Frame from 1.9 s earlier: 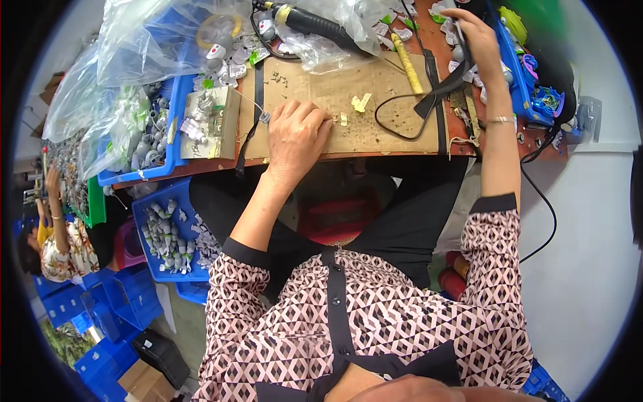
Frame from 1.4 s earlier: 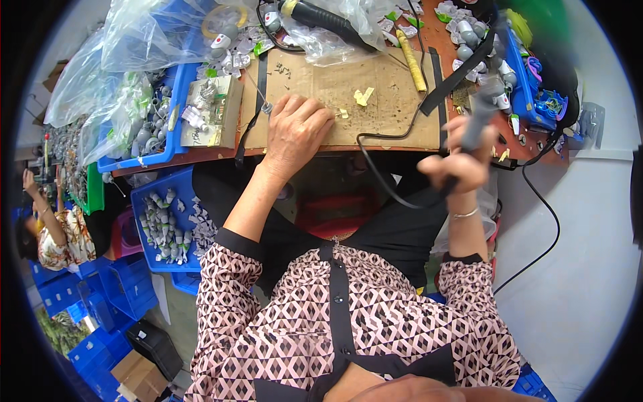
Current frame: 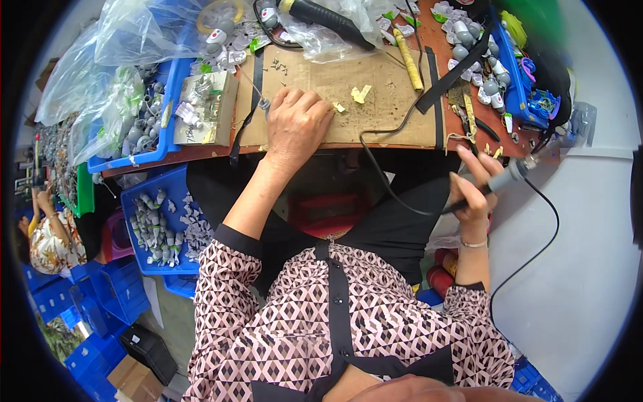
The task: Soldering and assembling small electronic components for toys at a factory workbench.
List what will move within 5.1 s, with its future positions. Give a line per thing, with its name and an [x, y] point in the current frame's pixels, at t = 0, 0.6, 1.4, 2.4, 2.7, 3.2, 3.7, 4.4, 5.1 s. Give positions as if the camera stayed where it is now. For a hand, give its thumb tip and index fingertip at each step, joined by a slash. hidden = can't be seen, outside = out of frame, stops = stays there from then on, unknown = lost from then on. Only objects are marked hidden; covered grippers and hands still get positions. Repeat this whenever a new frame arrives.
grey and black soldering iron: [505, 178] [394, 132] [378, 108] [406, 119] [404, 113] [411, 97] [403, 97] [407, 117] [398, 115]
grey toy figure with wires: [266, 107] [268, 106] [270, 100] [307, 98] [307, 98] [307, 99] stops
left hand: [330, 113]/[327, 109] [330, 112]/[327, 110] [328, 110]/[329, 107] [364, 118]/[362, 112] stops
right hand: [447, 176]/[456, 179] [385, 161]/[381, 165] [340, 147]/[350, 136] [383, 146]/[385, 143] [382, 137]/[384, 132] [383, 116]/[383, 113] [382, 118]/[380, 114] [385, 141]/[386, 136] [383, 143]/[381, 134]

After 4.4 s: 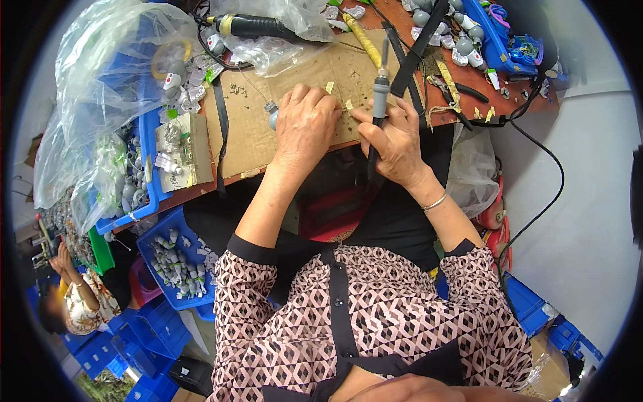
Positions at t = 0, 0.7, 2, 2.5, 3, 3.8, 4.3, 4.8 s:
grey and black soldering iron: [380, 103] [371, 103] [374, 87] [401, 108] [263, 91] [237, 106] [230, 107] [229, 108]
grey toy figure with wires: [273, 117] [271, 119] [271, 121] [281, 119] [282, 121] [291, 122] stops
left hand: [336, 114]/[333, 110] [335, 116]/[332, 113] [335, 118]/[334, 113] [337, 117]/[333, 117] [327, 96]/[321, 100] [341, 94]/[334, 91] [345, 98]/[337, 96] [347, 101]/[338, 96]
right hand: [365, 134]/[363, 129] [364, 135]/[358, 128] [359, 115]/[356, 114] [360, 164]/[368, 136] [279, 103]/[268, 86] [251, 116]/[238, 99] [240, 117]/[232, 100] [241, 117]/[230, 101]

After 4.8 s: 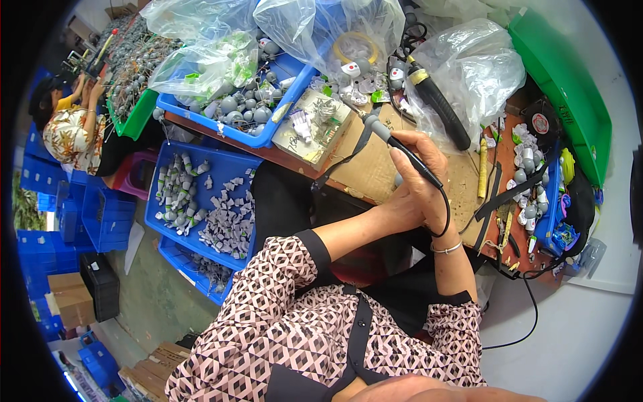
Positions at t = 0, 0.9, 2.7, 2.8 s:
grey and black soldering iron: [390, 139] [390, 138] [453, 258] [453, 258]
grey toy figure with wires: [398, 180] [399, 180] [391, 169] [392, 168]
left hand: [445, 197]/[443, 190] [449, 195]/[442, 192] [429, 200]/[431, 196] [429, 200]/[432, 196]
right hand: [394, 153]/[394, 135] [394, 152]/[393, 134] [448, 277]/[460, 265] [446, 277]/[458, 264]

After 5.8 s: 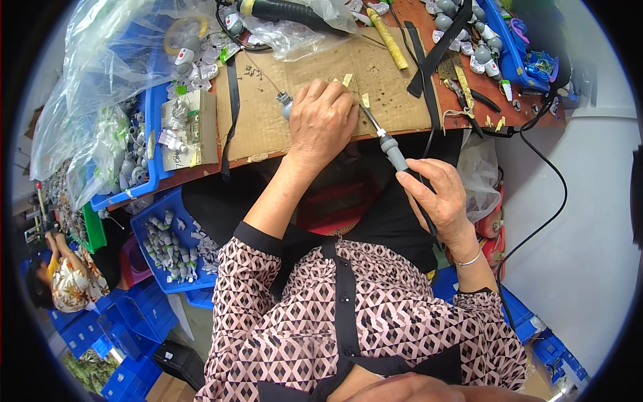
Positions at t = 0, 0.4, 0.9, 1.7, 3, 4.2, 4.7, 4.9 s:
grey and black soldering iron: [398, 161] [399, 158] hidden hidden [399, 163] [412, 156] [438, 132] [426, 141]

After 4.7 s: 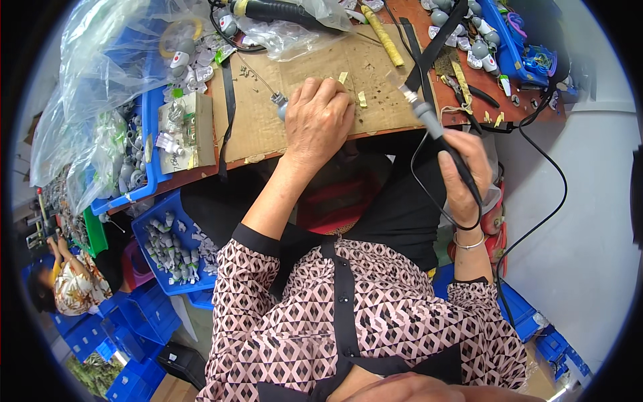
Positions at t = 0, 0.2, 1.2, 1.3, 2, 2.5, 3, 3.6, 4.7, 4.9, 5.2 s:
grey and black soldering iron: [435, 129] [424, 138] [412, 150] [413, 150] [422, 137] [425, 5] outside outside stops
grey toy figure with wires: [282, 107] [282, 107] [279, 108] [279, 108] [278, 106] [294, 110] [311, 114] [282, 107] [310, 105] [258, 103] [264, 111]
left hand: [348, 105]/[344, 104] [348, 105]/[344, 104] [347, 107]/[343, 104] [346, 107]/[342, 104] [345, 107]/[342, 103] [338, 117]/[333, 97] [314, 127]/[311, 98] [288, 116]/[281, 93] [326, 101]/[317, 75] [328, 95]/[319, 76] [328, 85]/[323, 76]
right hand: [444, 155]/[448, 136] [436, 161]/[438, 144] [421, 172]/[425, 155] [422, 172]/[427, 154] [428, 164]/[436, 145] outside outside [329, 71]/[324, 52] [344, 85]/[345, 71] [343, 80]/[342, 66] [343, 79]/[342, 70]

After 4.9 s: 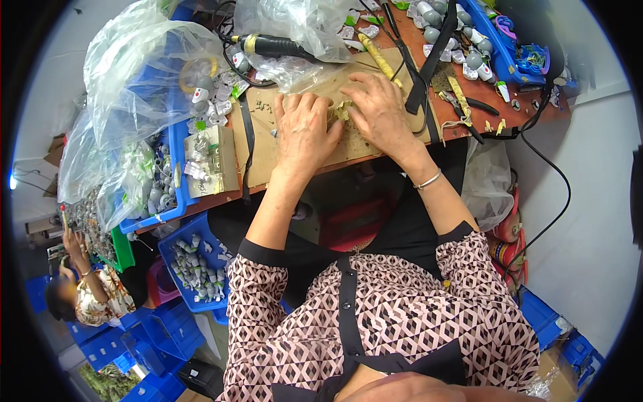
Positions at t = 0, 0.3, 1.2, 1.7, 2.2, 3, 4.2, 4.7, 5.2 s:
grey toy figure with wires: [275, 133] [281, 140] [296, 138] [305, 138] [293, 145] [274, 157] [284, 138] [285, 139] [273, 144]
left hand: [337, 121]/[327, 104] [337, 112]/[332, 104] [337, 129]/[330, 115] [322, 123]/[309, 132] [292, 118]/[281, 131] [237, 113]/[269, 131] [291, 122]/[285, 122] [295, 124]/[288, 124] [287, 124]/[292, 128]
right hand: [350, 107]/[347, 93] [350, 105]/[348, 97] [362, 114]/[366, 104] [332, 121]/[334, 114] [292, 106]/[287, 96] [267, 109]/[266, 103] [298, 115]/[297, 111] [300, 121]/[298, 115] [287, 111]/[283, 104]

